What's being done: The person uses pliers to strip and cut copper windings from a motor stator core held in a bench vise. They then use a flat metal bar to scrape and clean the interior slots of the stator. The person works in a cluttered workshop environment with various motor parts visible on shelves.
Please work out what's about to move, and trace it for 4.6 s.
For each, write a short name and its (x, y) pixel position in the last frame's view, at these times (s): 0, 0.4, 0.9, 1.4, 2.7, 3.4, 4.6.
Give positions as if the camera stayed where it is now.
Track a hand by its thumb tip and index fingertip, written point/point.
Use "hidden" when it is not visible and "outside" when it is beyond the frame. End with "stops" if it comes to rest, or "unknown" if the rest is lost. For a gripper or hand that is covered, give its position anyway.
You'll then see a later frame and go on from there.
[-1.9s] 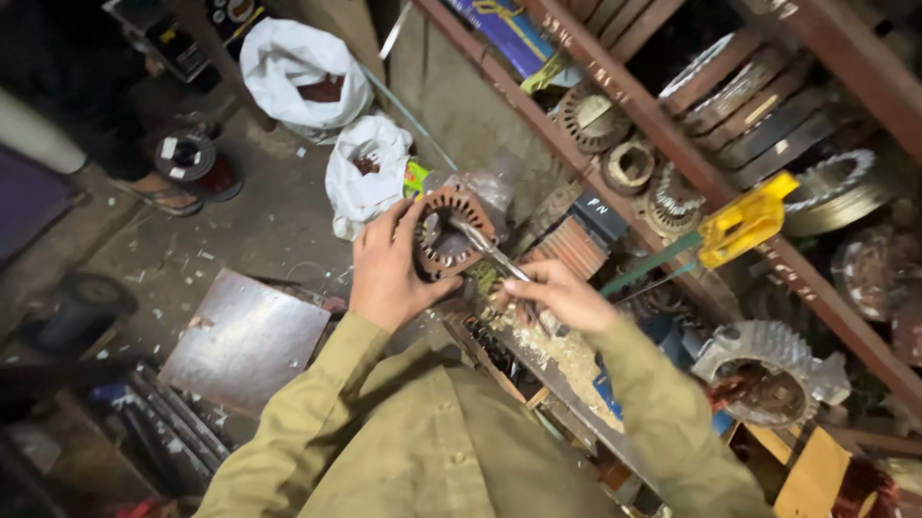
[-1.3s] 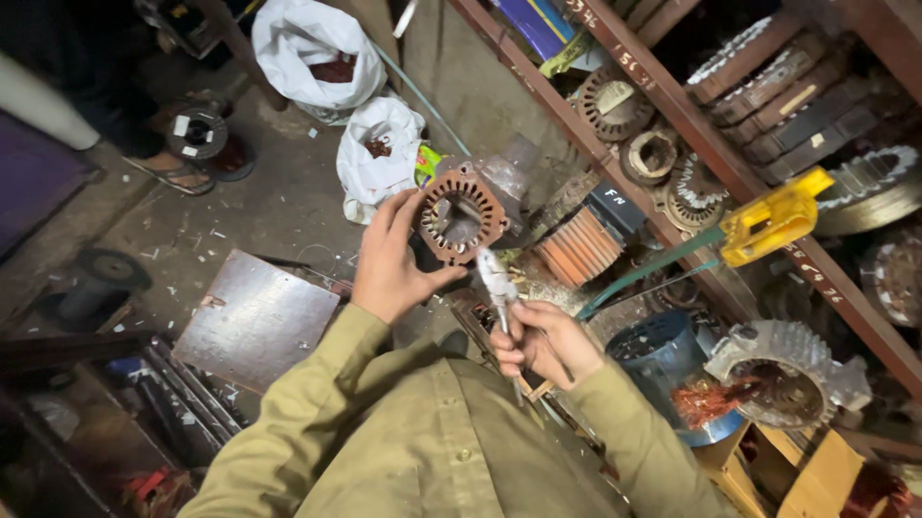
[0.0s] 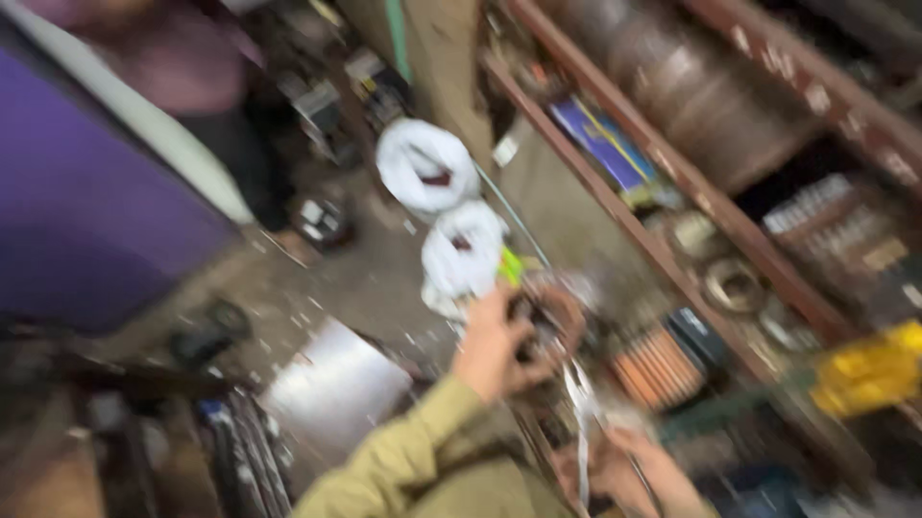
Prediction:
steel pliers: (583, 414) (612, 390) (606, 391) (578, 411) (580, 414) (599, 396) (582, 420)
left hand: (553, 383)/(539, 340) (536, 383)/(535, 291) (544, 376)/(523, 287) (541, 379)/(528, 293) (544, 379)/(518, 294) (555, 376)/(522, 301) (552, 387)/(541, 324)
right hand: (609, 420)/(598, 440) (590, 396)/(584, 414) (598, 412)/(591, 429) (590, 423)/(577, 443) (595, 414)/(586, 444) (607, 413)/(593, 433) (606, 432)/(590, 461)

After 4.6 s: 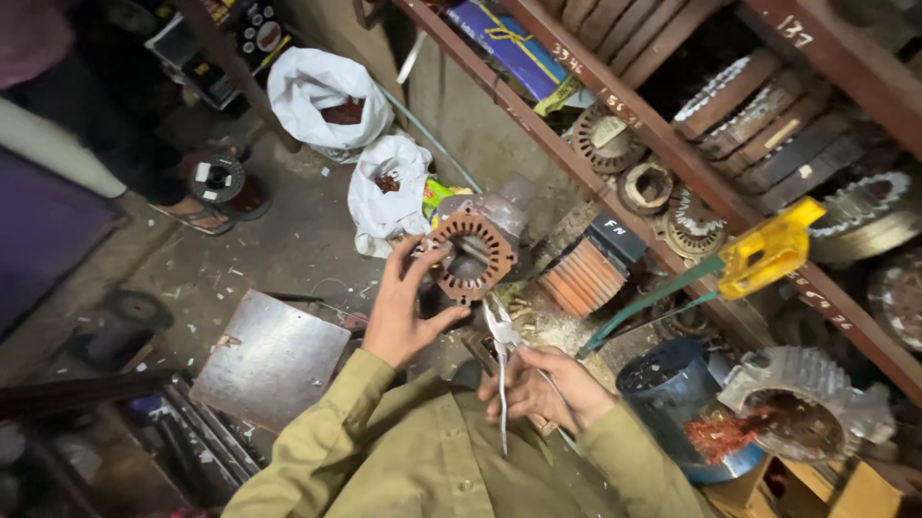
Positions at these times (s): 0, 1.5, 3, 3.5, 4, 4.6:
steel pliers: (504, 342) (502, 318) (573, 243) (335, 241) (301, 387) (331, 406)
thin rusty stator core: (468, 258) (478, 251) (270, 297) outside outside outside
left hand: (468, 317)/(447, 255) (477, 310)/(463, 266) (271, 311)/(287, 303) (261, 486)/(265, 490) outside outside
right hand: (529, 348)/(516, 379) (510, 342)/(506, 365) (550, 262)/(546, 262) (316, 198)/(320, 217) (287, 375)/(305, 386) (319, 399)/(326, 411)

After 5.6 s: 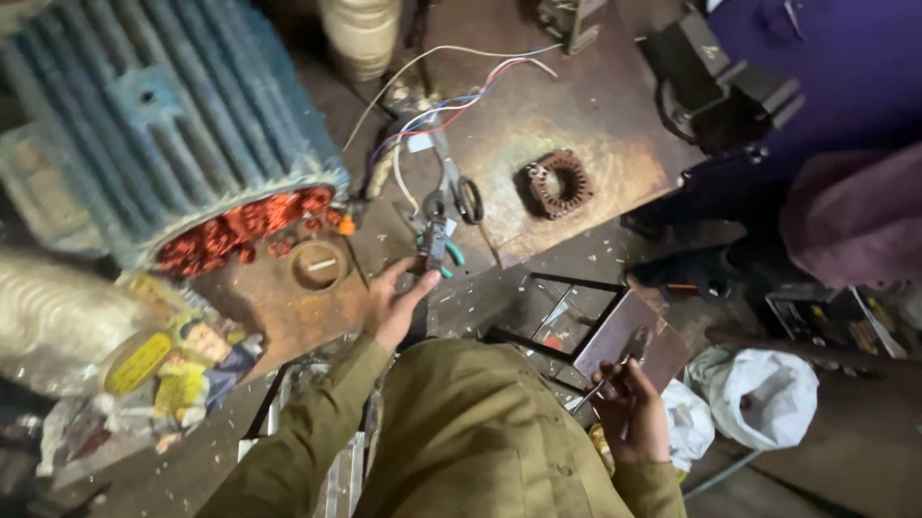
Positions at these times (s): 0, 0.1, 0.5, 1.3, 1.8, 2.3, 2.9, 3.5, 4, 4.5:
steel pliers: (617, 371) (617, 378) (646, 420) (572, 243) (489, 257) (496, 281) (500, 261) (464, 254) (451, 284) (473, 352)
thin dark grey stator core: (434, 245) (468, 246) (580, 170) (558, 182) stops
left hand: (438, 278)/(427, 267) (475, 273)/(465, 257) (580, 214)/(578, 188) (431, 289)/(419, 280) outside (105, 384)/(56, 401) (349, 380)/(316, 378) (105, 423)/(68, 431) outside unknown
right hand: (634, 365)/(620, 372) (635, 371)/(621, 378) (663, 414)/(650, 418) (575, 264)/(573, 270) (497, 275)/(498, 265) (517, 303)/(506, 301) (510, 276)/(518, 271) (470, 267)/(477, 262) (446, 292)/(464, 292) (463, 355)/(476, 369)

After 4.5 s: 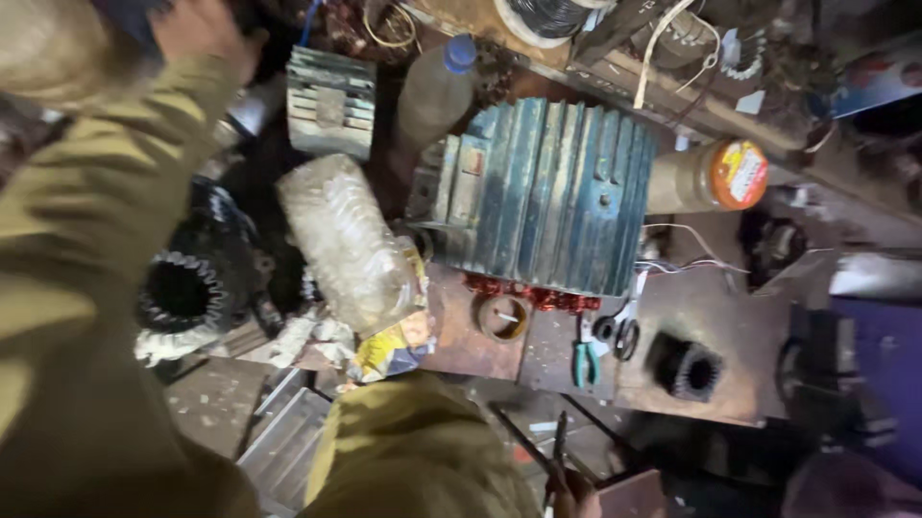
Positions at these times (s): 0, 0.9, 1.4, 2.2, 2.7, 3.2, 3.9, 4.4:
steel pliers: (556, 458) (618, 496) outside hidden hidden outside outside outside
thick grey stator with copper windings: (315, 171) (534, 441) (606, 405) hidden hidden hidden outside outside
right hand: (550, 456)/(547, 472) (617, 492)/(602, 487) outside outside unknown

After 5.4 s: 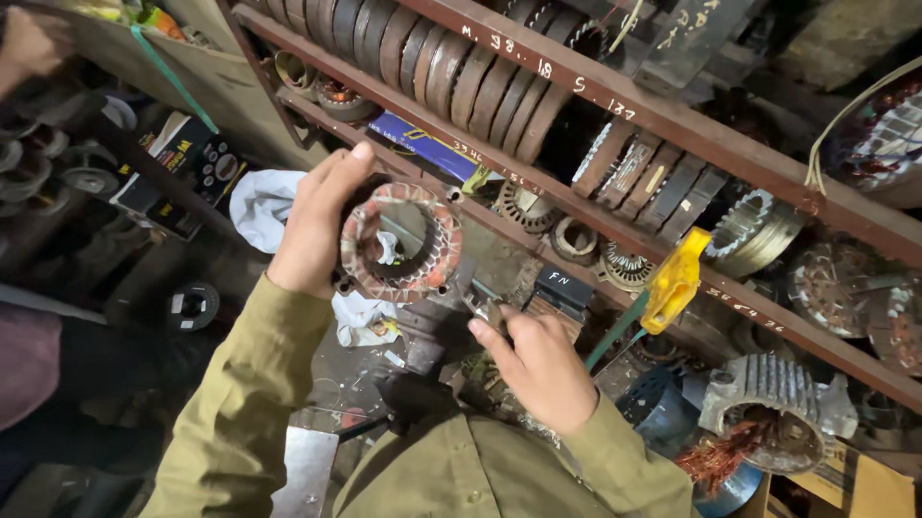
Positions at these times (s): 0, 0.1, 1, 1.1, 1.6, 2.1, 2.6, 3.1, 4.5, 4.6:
steel pliers: (487, 308) (483, 312) (478, 293) (479, 294) (486, 300) (490, 313) (492, 309) (516, 301) (479, 313) (479, 310)
thick grey stator with copper windings: (401, 242) (405, 248) (422, 208) (427, 173) (443, 207) (435, 231) (427, 230) (421, 215) (418, 237) (431, 202)
left hand: (366, 149)/(376, 183) (385, 164)/(387, 173) (464, 170)/(415, 151) (467, 161)/(413, 138) (467, 168)/(427, 151) (448, 180)/(420, 168) (443, 198)/(406, 199) (445, 223)/(415, 181) (457, 195)/(418, 173) (462, 184)/(420, 165)
right hand: (473, 325)/(500, 341) (471, 325)/(498, 341) (466, 298)/(480, 306) (469, 288)/(476, 295) (475, 306)/(482, 309) (475, 319)/(477, 317) (478, 319)/(468, 299) (499, 303)/(509, 284) (473, 307)/(476, 289) (475, 299)/(478, 285)

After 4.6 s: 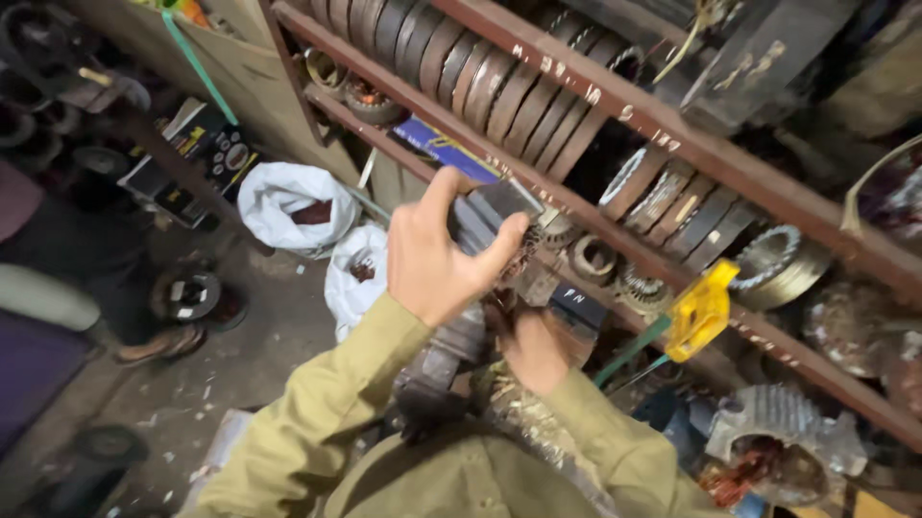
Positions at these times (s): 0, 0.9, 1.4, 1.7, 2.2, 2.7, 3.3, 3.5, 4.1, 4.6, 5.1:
steel pliers: (502, 331) (500, 307) (530, 333) (510, 345) (515, 350) (521, 357) (534, 318) (527, 325) (511, 343) (502, 353) (510, 322)
thick grey stator with copper windings: (491, 230) (468, 238) (502, 261) (487, 278) (524, 280) (500, 278) (497, 249) (513, 230) (499, 263) (468, 298) (508, 242)
left hand: (526, 216)/(481, 192) (487, 197)/(449, 190) (505, 211)/(472, 211) (499, 220)/(463, 223) (530, 299)/(499, 253) (491, 314)/(467, 246) (483, 318)/(439, 211) (561, 306)/(476, 174) (525, 268)/(484, 208) (473, 243)/(447, 235) (524, 257)/(481, 198)
right hand: (498, 319)/(501, 305) (495, 325)/(489, 310) (508, 334)/(508, 329) (497, 344)/(503, 347) (529, 348)/(533, 318) (508, 353)/(507, 331) (513, 325)/(511, 301) (523, 314)/(522, 294) (494, 329)/(495, 312) (499, 358)/(500, 338) (497, 325)/(498, 304)

